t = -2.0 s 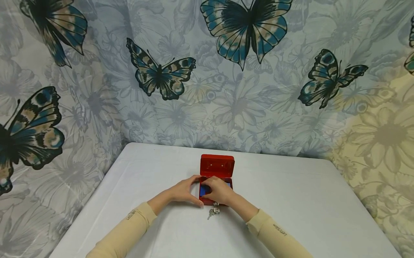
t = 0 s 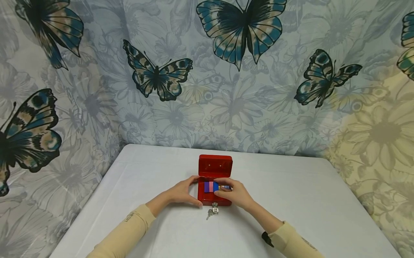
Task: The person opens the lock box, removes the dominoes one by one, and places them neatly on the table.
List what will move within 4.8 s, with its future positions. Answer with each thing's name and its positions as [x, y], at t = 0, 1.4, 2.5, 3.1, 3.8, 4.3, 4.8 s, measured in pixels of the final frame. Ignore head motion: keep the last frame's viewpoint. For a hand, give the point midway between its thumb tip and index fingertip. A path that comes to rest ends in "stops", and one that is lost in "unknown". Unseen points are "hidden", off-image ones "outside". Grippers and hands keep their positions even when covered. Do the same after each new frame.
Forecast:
dark blue domino: [216, 187] [238, 192] [235, 194] stops
right hand: [220, 187] [242, 191] [239, 195] [238, 194] [239, 194] [239, 193] [241, 189]

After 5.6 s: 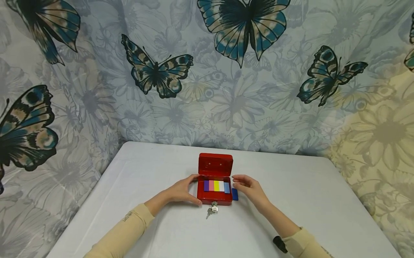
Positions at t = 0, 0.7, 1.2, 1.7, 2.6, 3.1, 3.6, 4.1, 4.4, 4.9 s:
right hand: [239, 181] [226, 180] [220, 182] [216, 185] [211, 186] [209, 188] [210, 186] [209, 189] stops

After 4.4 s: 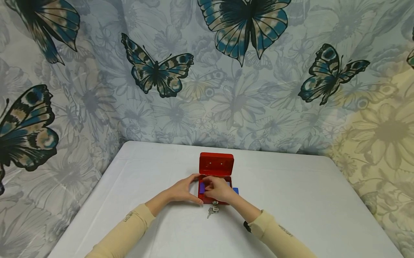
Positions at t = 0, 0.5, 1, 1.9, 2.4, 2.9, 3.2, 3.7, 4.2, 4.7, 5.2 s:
purple domino: [202, 188] [202, 188] [202, 188] [208, 186] [213, 185] [220, 186] [224, 187] [236, 188] [243, 190] [244, 192] [243, 194]
right hand: [209, 188] [207, 189] [206, 190] [212, 188] [218, 187] [225, 187] [229, 188] [240, 188] [247, 190] [249, 193] [248, 194]

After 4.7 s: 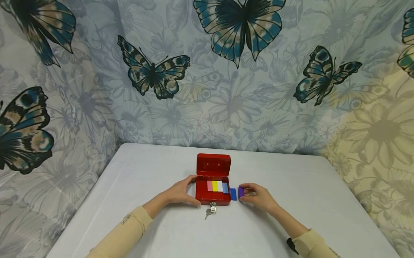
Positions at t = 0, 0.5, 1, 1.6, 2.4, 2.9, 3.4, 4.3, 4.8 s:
right hand: [246, 193] [245, 194] [245, 195] [244, 195] [244, 194] [245, 194] [246, 193] [246, 185] [240, 182]

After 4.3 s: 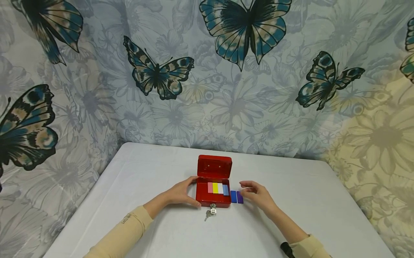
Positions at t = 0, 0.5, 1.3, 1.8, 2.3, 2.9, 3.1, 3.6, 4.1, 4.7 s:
right hand: [247, 188] [241, 184] [229, 185] [223, 187] [217, 189] [215, 190] stops

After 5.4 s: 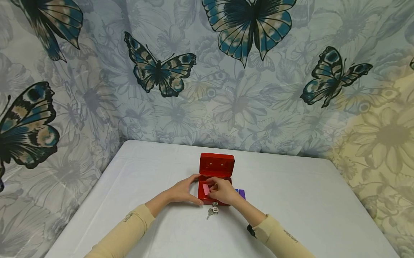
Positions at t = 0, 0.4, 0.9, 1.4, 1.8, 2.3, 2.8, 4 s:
pink domino: [206, 189] [204, 190] [204, 190] [204, 190] [206, 188] [209, 188] [213, 186] [233, 186]
right hand: [212, 190] [210, 191] [209, 190] [209, 191] [210, 190] [213, 190] [217, 188] [238, 186]

